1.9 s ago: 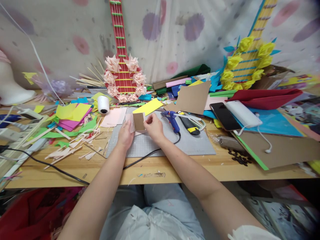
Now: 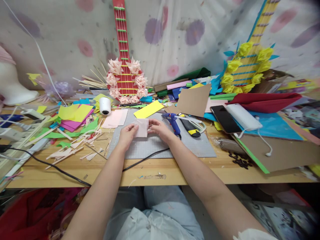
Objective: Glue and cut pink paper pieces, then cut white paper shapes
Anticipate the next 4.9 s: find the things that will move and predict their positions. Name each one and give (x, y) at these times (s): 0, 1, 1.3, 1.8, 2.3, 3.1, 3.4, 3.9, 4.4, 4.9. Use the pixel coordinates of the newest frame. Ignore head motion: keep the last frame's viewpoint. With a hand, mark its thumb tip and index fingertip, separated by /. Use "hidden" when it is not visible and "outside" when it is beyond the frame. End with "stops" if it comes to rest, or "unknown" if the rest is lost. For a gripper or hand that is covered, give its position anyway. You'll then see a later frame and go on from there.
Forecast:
left hand: (140, 126)/(140, 125) (139, 124)/(138, 125) (137, 123)/(135, 122) (139, 126)/(140, 126) (137, 122)/(137, 120) (145, 130)/(142, 125) (142, 127)/(140, 124) (144, 127)/(141, 125) (145, 130)/(143, 127) (145, 128)/(144, 128)
right hand: (148, 128)/(146, 123) (145, 124)/(148, 121) (148, 121)/(151, 120) (149, 122)/(149, 114) (145, 126)/(150, 118) (145, 128)/(147, 121) (145, 128)/(148, 122) (145, 126)/(149, 122) (145, 122)/(148, 120) (145, 121)/(146, 118)

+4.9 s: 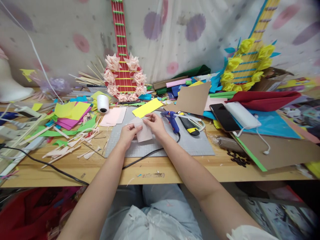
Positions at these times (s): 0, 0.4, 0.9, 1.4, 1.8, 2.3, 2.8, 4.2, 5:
pink paper-covered cardboard piece: (143, 130) (143, 124) (144, 127) (144, 129) (145, 128) (146, 130) (145, 130) (143, 121) (143, 120)
right hand: (143, 119)/(145, 116) (146, 121)/(147, 119) (145, 125)/(148, 118) (145, 121)/(150, 118) (148, 119)/(151, 118) (143, 122)/(148, 118) (148, 118)/(149, 118) (146, 122)/(151, 118) (144, 125)/(148, 120)

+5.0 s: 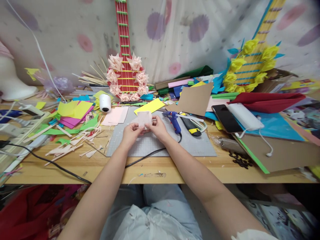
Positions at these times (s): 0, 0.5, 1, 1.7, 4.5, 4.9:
pink paper-covered cardboard piece: (145, 120) (145, 119) (142, 123) (169, 138) (181, 119) (150, 119)
blue hot glue gun: (173, 118) (173, 118) (173, 118) (173, 118) (86, 119) (86, 118)
left hand: (147, 127)/(142, 127) (146, 127)/(142, 124) (143, 125)/(138, 124) (145, 119)/(143, 119) (70, 125)/(66, 129) (130, 121)/(128, 121)
right hand: (145, 124)/(150, 120) (145, 128)/(150, 120) (146, 128)/(150, 123) (173, 135)/(172, 133) (186, 118)/(189, 117) (156, 121)/(159, 118)

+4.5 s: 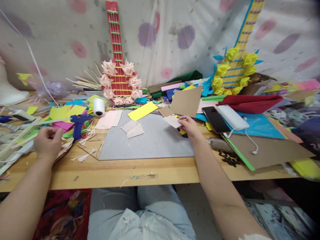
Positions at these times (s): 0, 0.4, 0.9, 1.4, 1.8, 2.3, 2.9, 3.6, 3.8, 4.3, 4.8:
pink paper-covered cardboard piece: (173, 121) (143, 122) (120, 121) (119, 121) (120, 123) (121, 123) (121, 124) (123, 123) stops
black and yellow utility knife: (182, 131) (182, 131) (182, 131) (186, 122) (164, 114) (167, 117) stops
white-handled scissors: (185, 124) (185, 124) (185, 124) (185, 124) (185, 124) (182, 121) (190, 121) (143, 130) (142, 132) stops
left hand: (63, 130)/(59, 134) (123, 124)/(121, 124) (125, 122)/(121, 120) (124, 122)/(120, 119) (125, 123)/(122, 121) (126, 124)/(122, 120) (125, 123)/(123, 119) (127, 123)/(125, 119) (128, 123)/(126, 118) (128, 123)/(127, 119) (130, 124)/(129, 120)
right hand: (177, 120)/(180, 119) (149, 123)/(151, 120) (180, 116)/(181, 114) (185, 125)/(187, 123) (165, 118)/(166, 112) (182, 124)/(186, 119) (188, 120)/(193, 121) (140, 136)/(145, 131) (140, 139)/(146, 133) stops

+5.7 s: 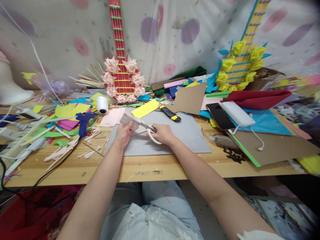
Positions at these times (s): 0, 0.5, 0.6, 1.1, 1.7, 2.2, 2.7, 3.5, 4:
pink paper-covered cardboard piece: (130, 122) (130, 123) (130, 122) (134, 124) (134, 124) (134, 124) (135, 124) (136, 125) (138, 129)
white-handled scissors: (148, 128) (148, 127) (148, 128) (149, 128) (148, 127) (148, 127) (148, 126) (163, 124) (156, 128)
left hand: (134, 121)/(132, 118) (134, 122)/(133, 118) (135, 122)/(134, 118) (139, 124)/(138, 120) (139, 124)/(139, 121) (140, 124)/(139, 120) (141, 126)/(141, 121) (141, 126)/(140, 122) (143, 132)/(143, 127)
right hand: (145, 133)/(152, 132) (145, 133)/(152, 132) (146, 132)/(153, 131) (144, 133)/(151, 131) (145, 132)/(152, 131) (145, 131)/(152, 130) (144, 131)/(151, 129) (159, 130)/(164, 127) (153, 137)/(157, 130)

